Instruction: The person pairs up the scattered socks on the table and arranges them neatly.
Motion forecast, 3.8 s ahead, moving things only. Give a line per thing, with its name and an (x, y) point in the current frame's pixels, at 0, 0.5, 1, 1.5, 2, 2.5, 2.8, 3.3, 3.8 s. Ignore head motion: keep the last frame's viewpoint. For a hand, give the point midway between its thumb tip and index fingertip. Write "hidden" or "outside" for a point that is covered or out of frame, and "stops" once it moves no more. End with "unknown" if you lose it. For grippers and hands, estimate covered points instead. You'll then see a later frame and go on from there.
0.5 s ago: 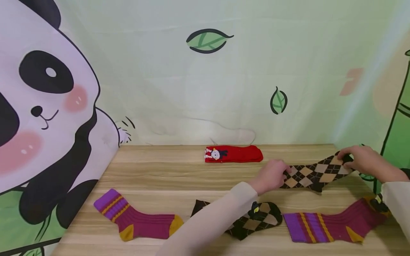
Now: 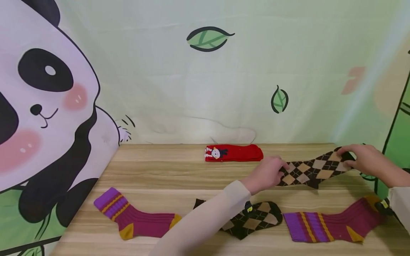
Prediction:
brown argyle sock: (313, 172) (308, 169) (306, 170) (305, 171) (301, 171) (293, 171) (284, 169) (275, 172) (265, 180)
left hand: (277, 168) (273, 167) (271, 168) (269, 169) (265, 170) (255, 170) (247, 169) (235, 172) (223, 176)
right hand: (328, 157) (323, 155) (321, 156) (322, 157) (321, 157) (315, 158) (310, 159) (302, 162) (290, 166)

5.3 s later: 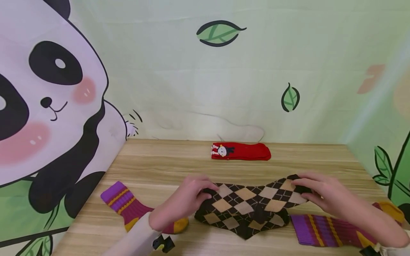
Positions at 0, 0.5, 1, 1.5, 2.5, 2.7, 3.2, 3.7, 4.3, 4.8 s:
brown argyle sock: (255, 200) (249, 207) (247, 211) (246, 214) (243, 218) stops
left hand: (212, 188) (208, 194) (206, 198) (205, 201) (204, 201) (203, 201) (204, 202) (204, 198) (205, 197) (208, 198)
right hand: (286, 184) (281, 191) (278, 195) (276, 198) (270, 205) (270, 206) (270, 208) (270, 209) (271, 209) (266, 204)

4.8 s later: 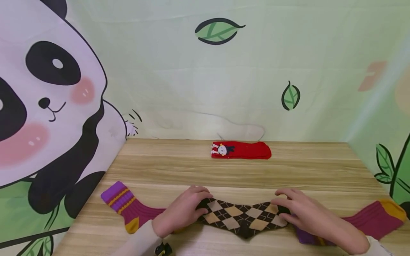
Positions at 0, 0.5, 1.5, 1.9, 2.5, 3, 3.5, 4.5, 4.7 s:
brown argyle sock: (243, 218) (243, 218) (243, 217) (243, 218) (243, 214) (244, 203) (243, 189) (243, 174) (243, 171)
left hand: (208, 198) (216, 209) (216, 215) (216, 214) (217, 210) (219, 199) (219, 186) (220, 170) (220, 168)
right hand: (266, 203) (254, 210) (252, 219) (252, 218) (252, 214) (253, 202) (252, 187) (252, 170) (252, 168)

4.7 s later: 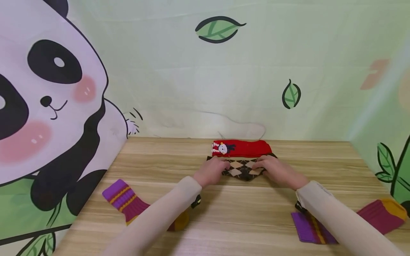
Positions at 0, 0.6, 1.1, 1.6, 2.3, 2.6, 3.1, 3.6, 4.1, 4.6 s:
left hand: (221, 167) (222, 165) (222, 165) (224, 167) (203, 163) (188, 164) (168, 165) (150, 168) (136, 175) (129, 177)
right hand: (252, 166) (252, 164) (252, 164) (249, 164) (228, 163) (218, 166) (203, 171) (186, 178) (174, 187) (169, 195)

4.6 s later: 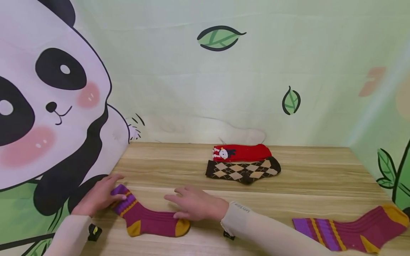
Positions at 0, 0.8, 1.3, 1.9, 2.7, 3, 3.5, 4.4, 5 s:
left hand: (130, 183) (131, 188) (131, 188) (131, 188) (128, 190) (125, 190) (115, 186) (111, 183) (110, 180)
right hand: (170, 200) (168, 212) (167, 219) (168, 220) (169, 220) (169, 221) (165, 218) (166, 215) (166, 214)

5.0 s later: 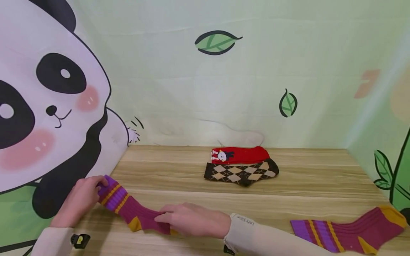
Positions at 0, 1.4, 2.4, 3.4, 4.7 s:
purple and maroon sock with yellow heel and toe: (141, 214) (147, 206) (169, 204) (203, 213) (226, 227)
left hand: (109, 183) (112, 174) (130, 177) (158, 189) (179, 203)
right hand: (164, 217) (178, 208) (205, 200) (236, 205) (254, 215)

